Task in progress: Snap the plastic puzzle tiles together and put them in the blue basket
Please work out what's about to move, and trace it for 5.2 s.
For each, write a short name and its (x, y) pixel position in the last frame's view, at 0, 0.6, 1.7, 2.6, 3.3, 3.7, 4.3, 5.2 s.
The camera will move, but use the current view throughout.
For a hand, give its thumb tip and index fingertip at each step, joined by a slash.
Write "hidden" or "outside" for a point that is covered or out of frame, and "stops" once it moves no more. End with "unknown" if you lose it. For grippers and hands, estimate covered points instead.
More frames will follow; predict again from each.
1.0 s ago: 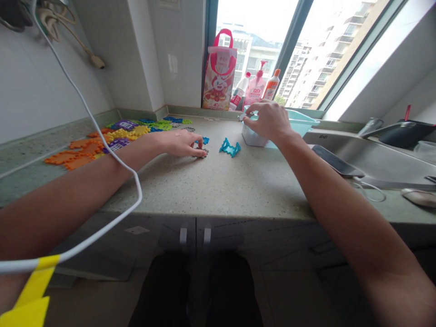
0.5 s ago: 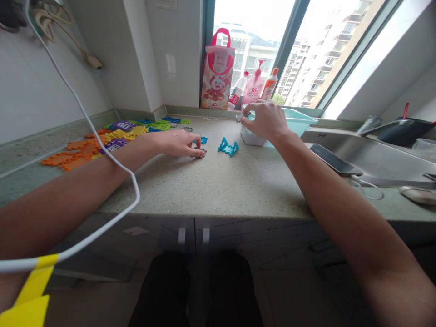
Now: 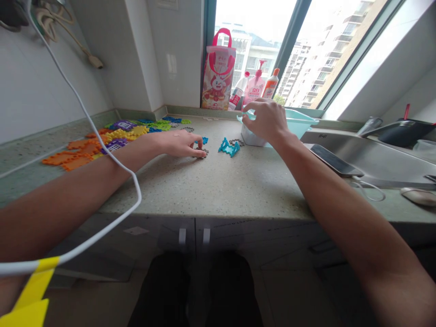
gray puzzle tile: (236, 143) (235, 142) (258, 89) hidden hidden hidden hidden hidden
left hand: (206, 156)/(201, 150) (206, 156)/(200, 150) (206, 156)/(201, 151) (207, 158)/(201, 150) (211, 161)/(205, 148) (211, 160)/(203, 153) (210, 158)/(206, 159) (210, 160)/(203, 159)
right hand: (243, 115)/(241, 111) (245, 145)/(238, 146) (250, 111)/(255, 91) (250, 111)/(246, 108) (215, 146)/(215, 148) (218, 149)/(219, 154) (216, 146)/(215, 150) (214, 143)/(212, 145)

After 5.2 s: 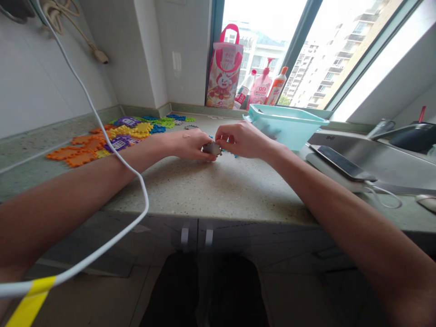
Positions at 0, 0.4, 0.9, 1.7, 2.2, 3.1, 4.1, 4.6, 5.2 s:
gray puzzle tile: (213, 149) (213, 150) (212, 150) (212, 151) (212, 151) (213, 131) (227, 113) (253, 101) hidden
left hand: (214, 159)/(207, 158) (214, 160)/(207, 159) (215, 160)/(207, 157) (215, 161)/(212, 157) (215, 161)/(212, 157) (213, 133)/(204, 135) (209, 138)/(209, 132) (209, 148)/(210, 141) (208, 150)/(208, 147)
right hand: (219, 142)/(217, 144) (219, 142)/(217, 144) (219, 143)/(216, 145) (220, 148)/(215, 149) (219, 149)/(217, 151) (217, 133)/(217, 136) (230, 121)/(228, 111) (254, 107)/(257, 93) (251, 119)/(263, 118)

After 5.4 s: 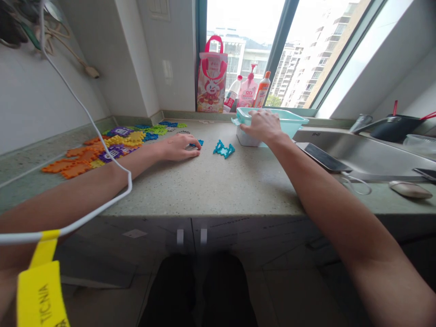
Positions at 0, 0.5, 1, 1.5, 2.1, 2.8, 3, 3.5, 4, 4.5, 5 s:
left hand: (199, 154)/(201, 151) (200, 154)/(201, 151) (201, 155)/(202, 152) (201, 157)/(202, 153) (201, 157)/(202, 153) (201, 157)/(202, 153) (201, 157)/(202, 153) (201, 157)/(203, 153) (201, 157)/(202, 153) (207, 162)/(210, 159) (207, 162)/(210, 159)
right hand: (239, 125)/(248, 117) (237, 122)/(238, 113) (222, 133)/(213, 123) (219, 143)/(214, 142) (220, 146)/(215, 145) (222, 148)/(217, 147) (224, 147)/(217, 147) (223, 150)/(218, 149) (222, 151)/(219, 150) (222, 152)/(216, 153) (221, 152)/(216, 153)

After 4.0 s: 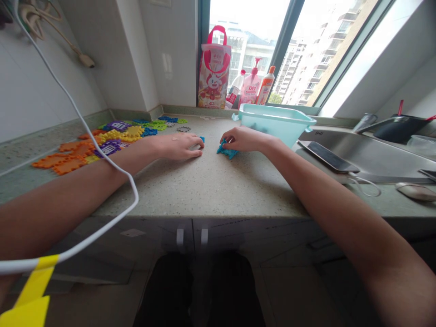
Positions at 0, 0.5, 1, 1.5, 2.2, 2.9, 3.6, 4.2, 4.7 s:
joined teal puzzle tiles: (227, 151) (225, 152) (224, 153) (220, 155) (220, 142) (226, 111) (250, 110) stops
blue puzzle tile: (202, 140) (202, 140) (202, 140) (202, 140) (196, 145) (193, 145) (195, 146) (201, 148) (205, 150)
left hand: (202, 154)/(203, 150) (209, 159)/(211, 156) (209, 160)/(211, 156) (210, 161)/(211, 156) (204, 155)/(204, 154) (203, 154)/(202, 151) (202, 154)/(203, 152) (204, 160)/(210, 155) (203, 155)/(210, 152)
right hand: (224, 148)/(220, 147) (224, 149)/(217, 150) (223, 150)/(217, 150) (220, 155)/(218, 154) (220, 136)/(213, 136) (232, 113)/(229, 108) (254, 98)/(253, 96) (206, 155)/(203, 153) (211, 153)/(210, 150)

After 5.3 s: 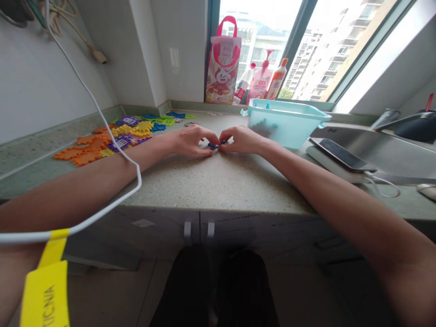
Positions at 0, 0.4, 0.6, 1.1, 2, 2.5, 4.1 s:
blue puzzle tile: (215, 145) (220, 135) (224, 121) (247, 90) hidden hidden hidden
left hand: (212, 154)/(219, 149) (210, 146)/(214, 140) (200, 140)/(202, 129) (196, 137)/(189, 130) stops
right hand: (220, 147)/(219, 146) (223, 141)/(222, 135) (228, 128)/(226, 121) (245, 107)/(248, 84) (246, 109)/(251, 111) (238, 119)/(233, 107) (208, 155)/(197, 150)

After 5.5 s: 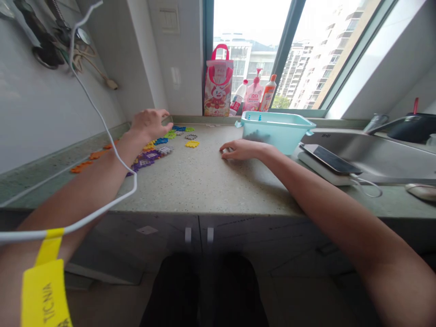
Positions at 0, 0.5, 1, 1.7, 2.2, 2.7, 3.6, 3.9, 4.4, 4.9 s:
bunch of gray and white puzzle tiles: (165, 151) (165, 151) (178, 156) (197, 165) (197, 165) (197, 165) (198, 162) (198, 161) (200, 160) (201, 160)
right hand: (223, 157)/(220, 153) (224, 154)/(220, 153) (224, 155)/(220, 154) (225, 155)/(221, 155) (205, 159)/(198, 157) (208, 163)/(195, 149) (198, 169)/(196, 164) (198, 168)/(196, 163) (201, 166)/(203, 166) (202, 165)/(202, 164)

